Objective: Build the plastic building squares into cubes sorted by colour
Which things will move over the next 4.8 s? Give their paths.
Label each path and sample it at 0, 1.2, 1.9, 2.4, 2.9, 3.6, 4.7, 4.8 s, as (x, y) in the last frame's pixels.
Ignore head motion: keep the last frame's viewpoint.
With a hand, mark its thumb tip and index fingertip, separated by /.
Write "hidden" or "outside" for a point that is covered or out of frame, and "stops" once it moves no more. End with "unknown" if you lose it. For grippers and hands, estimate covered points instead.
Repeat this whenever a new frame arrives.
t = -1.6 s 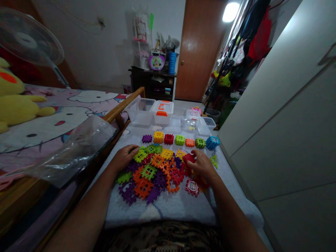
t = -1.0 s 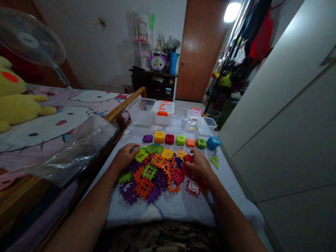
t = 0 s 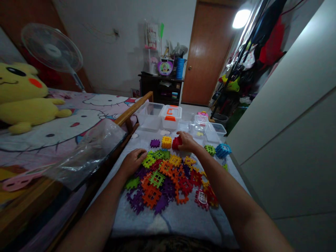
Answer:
red building squares: (196, 177) (196, 177) (196, 174) (196, 171) stops
right hand: (179, 147)/(176, 135) (195, 151)/(193, 144) (201, 173)/(199, 172) (201, 177)/(199, 175) (189, 191)/(187, 189) (186, 191)/(180, 182) (198, 176)/(195, 164) (198, 176)/(196, 167)

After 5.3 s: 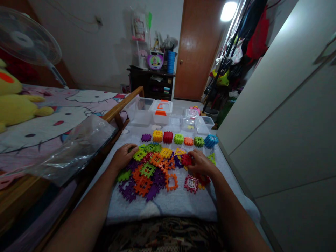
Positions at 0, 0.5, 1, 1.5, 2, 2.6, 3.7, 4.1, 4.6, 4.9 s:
red building squares: (186, 160) (183, 144) (168, 133) stops
red square with white window: (191, 183) (191, 183) (191, 183) (191, 183) (191, 183) (191, 183) (191, 183) (194, 175) (196, 160) (196, 160)
red open square frame: (204, 179) (204, 179) (204, 179) (204, 179) (204, 179) (203, 175) (195, 161) (195, 161) hidden hidden
right hand: (189, 166)/(188, 158) (184, 151)/(184, 143) (171, 138)/(171, 132) (168, 140)/(169, 132) (182, 142)/(181, 135) (201, 183)/(200, 173) (194, 184)/(193, 172) (193, 178)/(193, 178) (199, 157)/(198, 155) (195, 165)/(195, 153)

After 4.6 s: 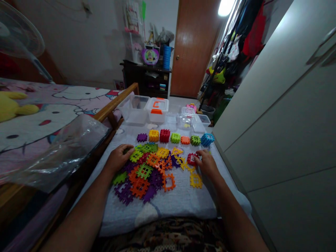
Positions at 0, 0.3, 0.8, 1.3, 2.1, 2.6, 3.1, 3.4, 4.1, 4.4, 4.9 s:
red square with white window: (193, 159) (192, 159) (191, 159) (182, 142) (166, 132) stops
yellow window squares: (163, 153) (163, 153) (163, 153) (163, 153) (163, 153) (163, 153) (163, 153) (163, 153) (163, 155) (165, 155) (171, 153)
right hand: (195, 157)/(194, 154) (192, 164)/(191, 152) (190, 164)/(190, 151) (181, 146)/(180, 134) (166, 137)/(164, 125) (165, 136)/(163, 123) (170, 156)/(167, 149) (163, 158)/(164, 153) (174, 152)/(173, 146) (168, 160)/(168, 153) (172, 156)/(171, 151)

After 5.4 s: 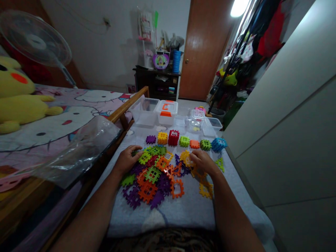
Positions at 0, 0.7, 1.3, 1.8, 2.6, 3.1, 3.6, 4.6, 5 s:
yellow window squares: (186, 157) (187, 159) (187, 159) (187, 159) (183, 160) (183, 160) (165, 141) (163, 134) (163, 134)
left hand: (144, 152)/(142, 150) (144, 152)/(143, 150) (146, 154)/(145, 151) (145, 153)/(144, 151) (178, 167)/(182, 154) (180, 168)/(179, 161) (164, 147)/(165, 139) (157, 138)/(158, 132) (152, 153)/(155, 150)
right hand: (191, 155)/(194, 161) (197, 172)/(196, 162) (198, 174)/(195, 164) (190, 166)/(190, 158) (186, 167)/(184, 155) (199, 162)/(196, 151) (207, 156)/(204, 152) (207, 156)/(205, 153) (206, 157)/(203, 154)

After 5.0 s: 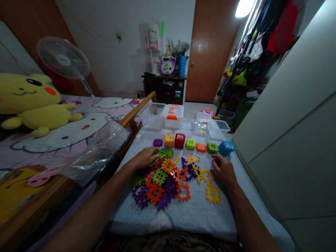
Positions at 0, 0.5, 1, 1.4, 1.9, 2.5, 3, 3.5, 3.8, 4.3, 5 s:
olive green building square: (166, 153) (168, 155) (170, 155) (170, 154) (170, 154) (169, 148) (181, 154) (194, 160) (194, 163) stops
olive green building square: hidden hidden hidden hidden hidden (171, 156) (171, 156) (171, 156) (172, 155) (173, 158) (192, 161)
left hand: (159, 156)/(161, 153) (161, 157)/(163, 155) (163, 155)/(165, 154) (167, 156)/(169, 152) (165, 156)/(166, 155) (167, 152)/(171, 150) (190, 162)/(188, 166) (168, 151)/(172, 149) (167, 155)/(167, 154) (167, 154)/(169, 155) (194, 158)/(194, 161)
right hand: (213, 161)/(210, 158) (213, 161)/(210, 159) (213, 162)/(210, 160) (213, 162)/(210, 160) (212, 162)/(209, 160) (206, 160)/(203, 158) (189, 167)/(187, 163) (197, 165)/(194, 155) (196, 170)/(192, 157) (197, 168)/(194, 156) (197, 162)/(192, 155)

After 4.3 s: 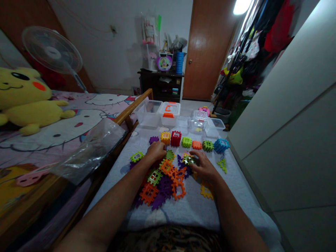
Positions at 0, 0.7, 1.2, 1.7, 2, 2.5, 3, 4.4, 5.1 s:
olive green building square: (189, 160) (188, 160) (189, 159) (189, 160) (188, 160) (209, 140) (208, 143) stops
olive green building square: (169, 155) (187, 158) (189, 158) (189, 159) (189, 158) (209, 138) (208, 142) stops
orange window square: (166, 167) (166, 167) (166, 167) (166, 167) (166, 167) (166, 167) (166, 167) (166, 165) (189, 157)
left hand: (163, 152)/(165, 153) (189, 155)/(189, 158) (153, 145)/(155, 144) (147, 149)/(146, 148) (146, 150)/(145, 148) (147, 151)/(145, 149) (148, 151)/(146, 149) (147, 152)/(146, 150) (155, 153)/(155, 150)
right hand: (192, 165)/(189, 154) (192, 159)/(187, 153) (193, 165)/(190, 154) (190, 166)/(188, 153) (190, 167)/(184, 153) (210, 144)/(207, 132) (210, 148)/(205, 136) (164, 172)/(167, 160) (188, 163)/(186, 151)

